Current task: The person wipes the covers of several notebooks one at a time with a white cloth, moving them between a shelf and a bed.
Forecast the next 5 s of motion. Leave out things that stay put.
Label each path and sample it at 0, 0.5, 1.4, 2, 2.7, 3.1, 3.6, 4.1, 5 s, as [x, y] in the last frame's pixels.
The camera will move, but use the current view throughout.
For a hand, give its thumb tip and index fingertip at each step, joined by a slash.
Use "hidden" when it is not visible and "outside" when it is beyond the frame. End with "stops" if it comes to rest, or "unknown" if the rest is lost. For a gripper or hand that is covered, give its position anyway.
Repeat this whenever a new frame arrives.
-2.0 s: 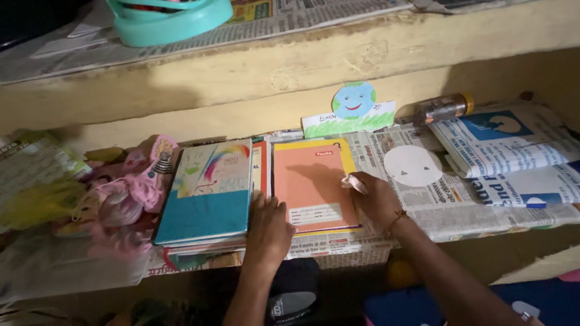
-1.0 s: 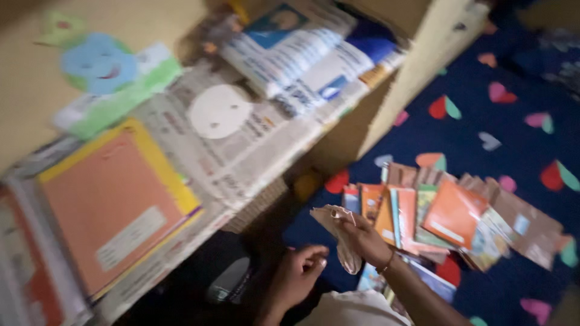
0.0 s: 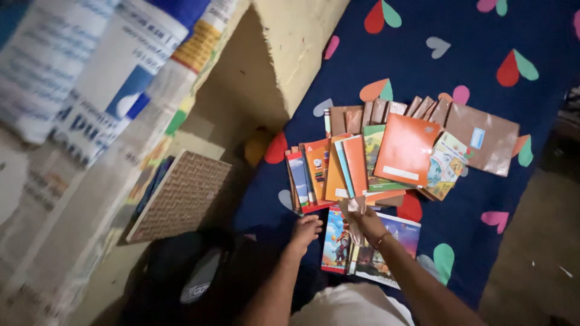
white cloth: [354, 216] [342, 202] [350, 196] [307, 181] [303, 237] [316, 218] [275, 234] [300, 260] [282, 269]
red-edged notebook with blue sky and airplane cover: [298, 179] [299, 175] [301, 203] [318, 228] [315, 233] [303, 243] [326, 245] [310, 239] [330, 247]
left hand: [321, 219]/[321, 214] [305, 197]/[301, 185] [295, 217]/[297, 213] [290, 222]/[309, 210] [274, 231]/[299, 212] [261, 241]/[293, 215] [248, 242]/[303, 220] [264, 239]/[293, 215] [244, 252]/[292, 212]
right hand: [350, 209]/[347, 204] [340, 203]/[337, 200] [351, 191]/[343, 190] [311, 203]/[308, 177] [308, 259]/[303, 225] [320, 234]/[319, 205] [278, 257]/[270, 218] [309, 274]/[303, 245] [291, 286]/[277, 260]

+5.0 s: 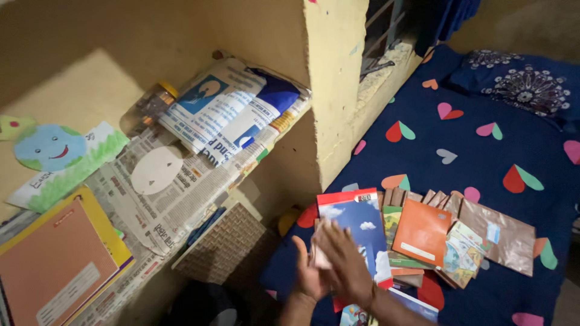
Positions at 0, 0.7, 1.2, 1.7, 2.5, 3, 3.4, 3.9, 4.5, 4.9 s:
white cloth: [321, 249] [343, 218] [378, 223] [392, 226] [370, 257] [368, 222] [329, 223] [358, 184] [367, 186] [310, 212]
red-edged notebook with blue sky and airplane cover: [354, 246] [354, 266] [354, 259] [343, 251] [335, 225] [338, 236] [341, 235] [344, 240] [350, 244] [358, 245]
left hand: [292, 243]/[327, 225] [344, 261]/[345, 251] [336, 254]/[336, 252] [324, 246]/[326, 242] [341, 247]/[316, 217] [314, 236]/[333, 229] [305, 231]/[331, 223] [313, 232]/[342, 225] [315, 236]/[341, 230] [304, 234]/[329, 224]
right hand: [324, 269]/[320, 237] [343, 223]/[343, 206] [375, 230]/[372, 217] [388, 212]/[384, 205] [365, 258]/[367, 248] [362, 239]/[363, 215] [337, 241]/[324, 218] [354, 207]/[353, 188] [364, 194]/[361, 176] [318, 233]/[306, 208]

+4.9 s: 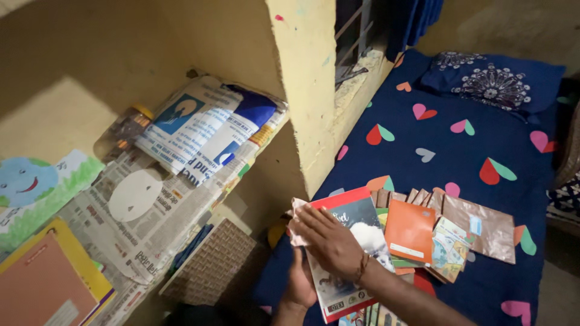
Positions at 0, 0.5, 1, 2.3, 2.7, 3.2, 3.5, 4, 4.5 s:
white cloth: [298, 225] [338, 225] [334, 238] [299, 240] [337, 197] [346, 197] [354, 233] [359, 208] [342, 201]
red-edged notebook with blue sky and airplane cover: [349, 253] [329, 235] [324, 232] [336, 242] [323, 241] [326, 246] [311, 245] [324, 246] [326, 246]
left hand: [294, 246]/[320, 234] [289, 238]/[317, 225] [286, 234]/[314, 220] [279, 245]/[309, 229] [296, 241]/[317, 230] [299, 244]/[321, 234] [284, 243]/[304, 231] [295, 246]/[308, 234] [302, 248]/[318, 236]
right hand: [307, 245]/[293, 220] [333, 255]/[333, 224] [336, 263]/[337, 236] [308, 266]/[294, 240] [340, 215]/[342, 188] [348, 208]/[351, 186] [350, 230]/[347, 225] [354, 209]/[347, 207] [339, 217]/[344, 191]

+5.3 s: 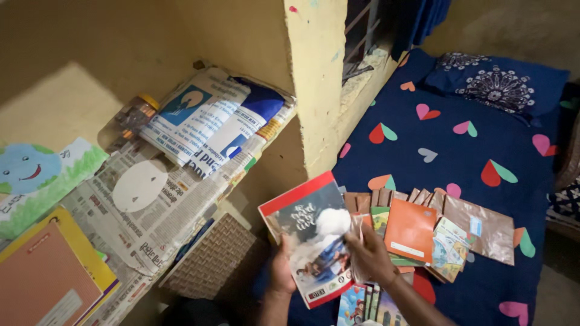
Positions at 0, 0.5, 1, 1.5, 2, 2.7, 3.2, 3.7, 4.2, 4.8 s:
white cloth: [359, 235] [345, 252] [371, 242] [351, 250] [352, 249] [331, 253] [337, 254] [379, 223] [360, 251] [338, 224]
red-edged notebook with blue sky and airplane cover: [311, 239] [306, 228] [297, 230] [301, 228] [305, 227] [351, 237] [353, 259] [343, 263] [325, 251] [332, 253]
left hand: [282, 236]/[304, 226] [316, 252]/[303, 236] [303, 244]/[308, 238] [308, 249]/[316, 244] [312, 249]/[318, 246] [327, 265]/[328, 262] [324, 270]/[324, 256] [322, 268]/[324, 268] [305, 256]/[312, 248] [309, 250]/[321, 241]
right hand: [350, 237]/[345, 233] [342, 249]/[337, 243] [381, 230]/[374, 227] [345, 245]/[343, 230] [349, 242]/[344, 236] [337, 257]/[328, 237] [346, 249]/[334, 232] [383, 211]/[374, 209] [359, 242]/[352, 234] [341, 233]/[342, 207]

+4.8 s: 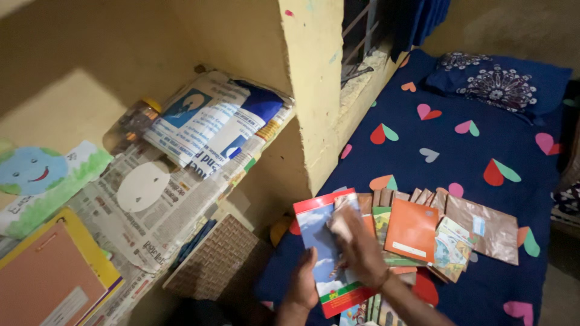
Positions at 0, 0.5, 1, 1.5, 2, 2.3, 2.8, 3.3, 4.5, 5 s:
white cloth: [340, 222] [316, 219] [307, 234] [312, 257] [338, 217] [329, 248] [297, 271] [200, 267] [128, 269] [131, 269]
red-edged notebook with blue sky and airplane cover: [334, 252] [342, 255] [342, 251] [329, 245] [316, 254] [278, 251] [235, 262] [118, 268] [49, 296] [53, 295]
left hand: [311, 248]/[324, 240] [285, 253]/[323, 238] [294, 252]/[313, 235] [296, 250]/[317, 239] [293, 259]/[310, 244] [255, 258]/[271, 241] [187, 288]/[201, 260] outside/[51, 311] outside outside
right hand: [343, 231]/[343, 205] [316, 243]/[312, 218] [304, 253]/[302, 219] [314, 281]/[310, 249] [332, 207]/[327, 203] [326, 237]/[319, 238] [290, 266]/[285, 260] [182, 256]/[178, 247] [111, 268]/[129, 262] [107, 272]/[123, 258]

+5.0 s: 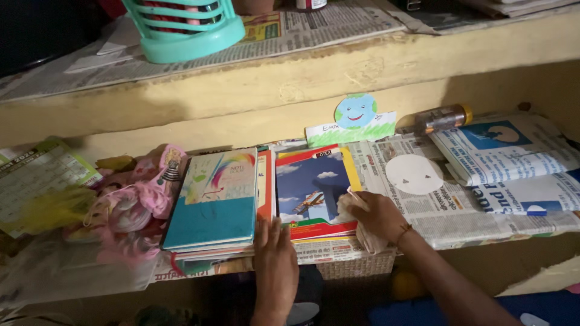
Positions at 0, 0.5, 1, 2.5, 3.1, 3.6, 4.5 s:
white cloth: [358, 217] [359, 216] [358, 212] outside outside outside outside
red-edged notebook with blue sky and airplane cover: [314, 193] [315, 194] [316, 194] [338, 213] hidden hidden hidden
left hand: [289, 241]/[282, 224] [285, 243]/[284, 228] [283, 241]/[284, 227] outside outside outside outside
right hand: [347, 206]/[354, 204] [358, 204]/[360, 193] [364, 222]/[363, 205] outside outside outside outside

